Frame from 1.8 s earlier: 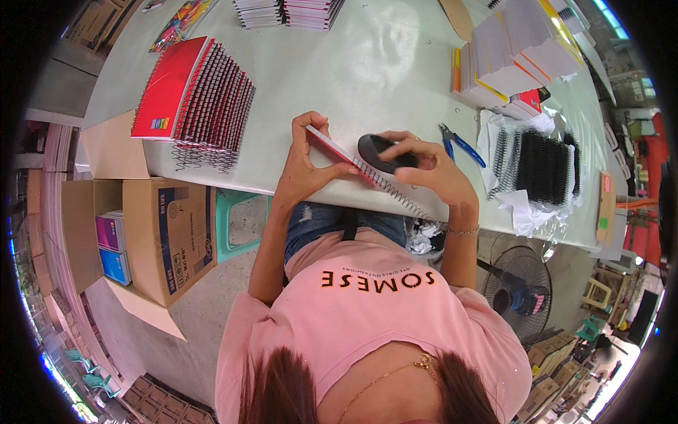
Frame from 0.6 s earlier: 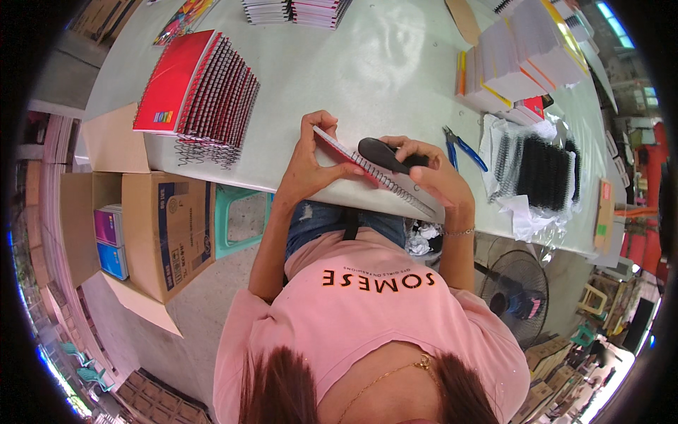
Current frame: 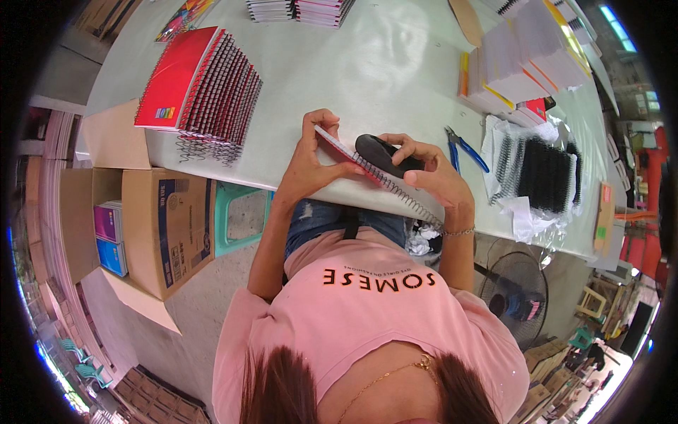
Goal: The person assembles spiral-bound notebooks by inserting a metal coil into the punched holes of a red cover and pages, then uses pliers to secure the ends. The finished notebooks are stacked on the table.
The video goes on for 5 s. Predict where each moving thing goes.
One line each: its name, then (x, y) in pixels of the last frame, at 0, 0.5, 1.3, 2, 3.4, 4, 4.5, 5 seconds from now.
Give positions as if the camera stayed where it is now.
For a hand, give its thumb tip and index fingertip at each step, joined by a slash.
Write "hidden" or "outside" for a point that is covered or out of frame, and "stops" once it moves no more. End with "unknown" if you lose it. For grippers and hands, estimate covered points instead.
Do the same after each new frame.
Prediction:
red spiral notebook: (351, 157) (358, 163) (364, 162) (380, 166) (374, 167) (363, 163) (362, 159) (365, 157)
black rubber heel-shaped pad: (385, 155) (396, 150) (406, 151) (403, 153) (405, 139) (386, 148) (381, 135) (385, 138)
black metal spiral coil: (398, 192) (400, 182) (394, 174) (425, 184) (414, 186) (393, 181) (394, 172) (397, 170)
left hand: (359, 172)/(333, 118) (362, 172)/(335, 129) (363, 169)/(334, 127) (374, 170)/(364, 141) (375, 173)/(357, 144) (362, 172)/(347, 144) (361, 164)/(342, 136) (360, 160)/(344, 134)
right hand: (402, 182)/(390, 165) (412, 174)/(403, 159) (412, 177)/(409, 155) (422, 166)/(415, 155) (396, 170)/(407, 140) (397, 177)/(391, 156) (379, 157)/(382, 138) (391, 161)/(382, 139)

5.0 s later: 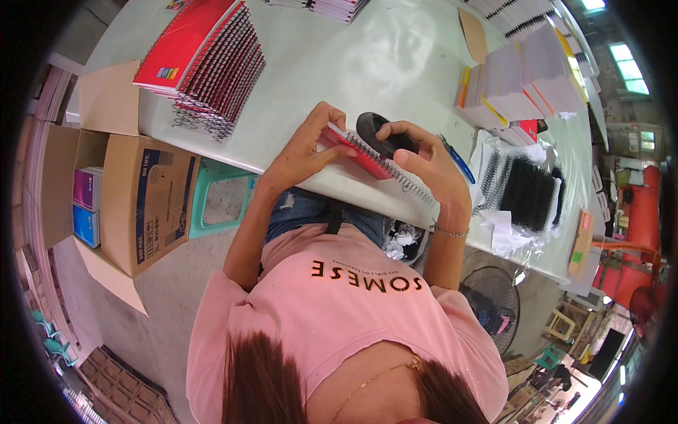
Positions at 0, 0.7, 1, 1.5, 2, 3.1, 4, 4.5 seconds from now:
red spiral notebook: (357, 152) (340, 137) (340, 138) (358, 149) (360, 153) (366, 142) (377, 145) (377, 144)
black rubber heel-shaped pad: (382, 135) (368, 164) (373, 157) (389, 142) (378, 127) (402, 110) stops
blue-handled pliers: (456, 158) (456, 158) (456, 158) (456, 158) (456, 158) (456, 158) (458, 184) (373, 174)
black metal spiral coil: (390, 167) (358, 130) (366, 138) (386, 157) (382, 158) (379, 137) (390, 143) (388, 140)
left hand: (352, 154)/(340, 126) (342, 135)/(340, 120) (344, 135)/(338, 120) (344, 146)/(337, 127) (346, 149)/(337, 129) (348, 141)/(343, 121) stops
right hand: (386, 157)/(378, 135) (378, 192)/(373, 168) (377, 189)/(375, 165) (407, 154)/(386, 144) (381, 148)/(377, 136) (423, 123)/(435, 104) (440, 191)/(469, 166) (363, 197)/(381, 153)

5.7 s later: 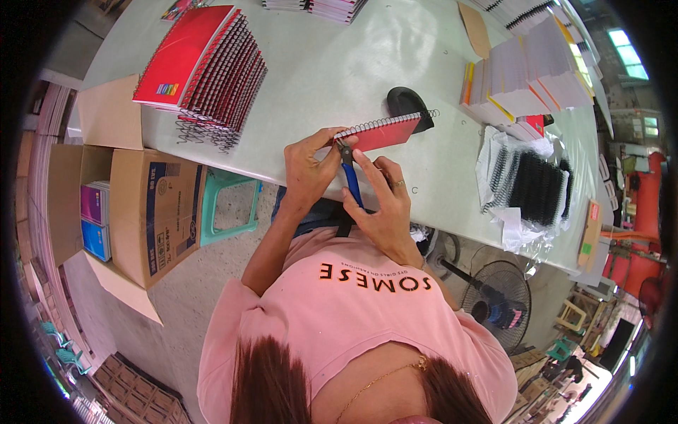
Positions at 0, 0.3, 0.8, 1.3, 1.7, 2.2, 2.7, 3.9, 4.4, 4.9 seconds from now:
red spiral notebook: (381, 132) (380, 133) (344, 107) (136, 33) (184, 68) (184, 69) (190, 46) stops
blue-handled pliers: (351, 175) (355, 185) (469, 149) (466, 147) (466, 149) (473, 161) stops
red spiral notebook: hidden hidden hidden hidden hidden hidden (527, 118) (481, 148) (467, 163) (461, 153)
black metal spiral coil: (386, 122) (378, 120) (354, 82) (156, 11) hidden hidden hidden hidden hidden hidden
left hand: (337, 144)/(346, 128) (339, 143)/(345, 128) (285, 123)/(283, 96) unknown
right hand: (350, 192)/(359, 152) (359, 189)/(352, 161) (455, 159)/(468, 139) (455, 159)/(467, 143) (458, 158)/(468, 143) (498, 157)/(502, 147) (536, 105)/(537, 104) (490, 168)/(498, 156) (470, 174)/(478, 173) (465, 163)/(472, 161)

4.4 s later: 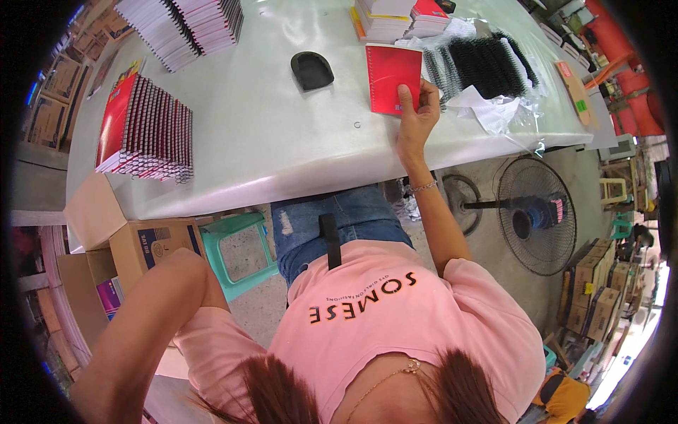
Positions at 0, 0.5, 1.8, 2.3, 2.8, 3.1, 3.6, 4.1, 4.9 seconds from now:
red spiral notebook: (393, 78) (382, 74) (362, 71) (362, 76) (369, 86) (361, 93) (382, 92) (312, 99) (299, 119)
right hand: (401, 85)/(410, 81) (391, 79)/(398, 75) (367, 77)/(381, 70) (370, 80)/(380, 72) (373, 89)/(381, 81) (370, 96)/(378, 87) (387, 99)/(395, 92) (356, 98)/(360, 87) (464, 63)/(467, 57)

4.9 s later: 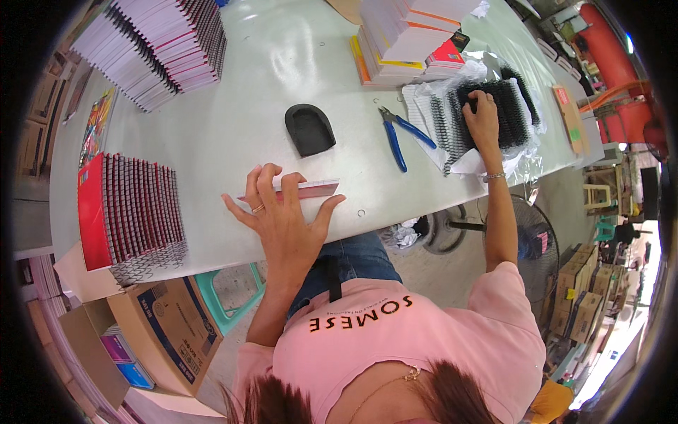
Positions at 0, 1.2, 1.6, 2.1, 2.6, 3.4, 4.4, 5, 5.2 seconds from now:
black rubber heel-shaped pad: (309, 129) (309, 129) (309, 129) (309, 129) (309, 129) (343, 163) (330, 174) (331, 164) (333, 181)
black metal spiral coil: (474, 111) (363, 178) (371, 175) (364, 168) (353, 171) (361, 196) (358, 201) (338, 196) (329, 200)
left hand: (332, 197)/(299, 181) (332, 190)/(311, 182) (334, 188)/(306, 177) (317, 184)/(285, 167) (313, 190)/(261, 175) (308, 196)/(258, 168) (312, 198)/(254, 154) stops
right hand: (469, 103)/(472, 96) (360, 188)/(352, 177) (356, 179)/(354, 174) (343, 177)/(342, 168) (327, 182)/(330, 172) (368, 186)/(341, 164) (358, 190)/(343, 170) (357, 198)/(341, 171) (368, 219)/(342, 189)

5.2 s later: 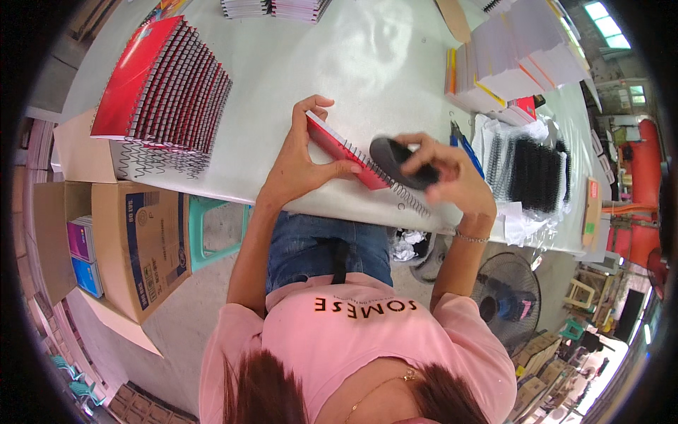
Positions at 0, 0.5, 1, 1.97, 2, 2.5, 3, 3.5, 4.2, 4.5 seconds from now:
black rubber heel-shaped pad: (402, 162) (389, 157) (375, 140) (372, 134) (373, 132) (359, 138) (385, 111) (365, 130) (394, 112) (394, 112)
red spiral notebook: (346, 149) (345, 153) (344, 153) (350, 154) (350, 155) (346, 158) (357, 157) (357, 160) (359, 147) (368, 147)
black metal spiral coil: (387, 179) (376, 177) (373, 174) (366, 164) (366, 164) (368, 167) (374, 153) (373, 155) (366, 134) (376, 136)
left hand: (358, 174)/(325, 102) (359, 178)/(329, 106) (361, 178)/(330, 108) (360, 178)/(332, 108) (360, 178)/(332, 108) (356, 173)/(330, 107) (349, 148)/(333, 105) (348, 145)/(334, 102) (344, 139)/(328, 113) (345, 138)/(338, 127)
right hand: (417, 213)/(403, 174) (392, 174)/(393, 149) (384, 179)/(380, 150) (375, 162)/(377, 141) (374, 159)/(378, 139) (373, 184)/(365, 157) (396, 136)/(386, 122) (372, 152)/(368, 137) (419, 136)/(436, 113) (448, 166)/(471, 145)

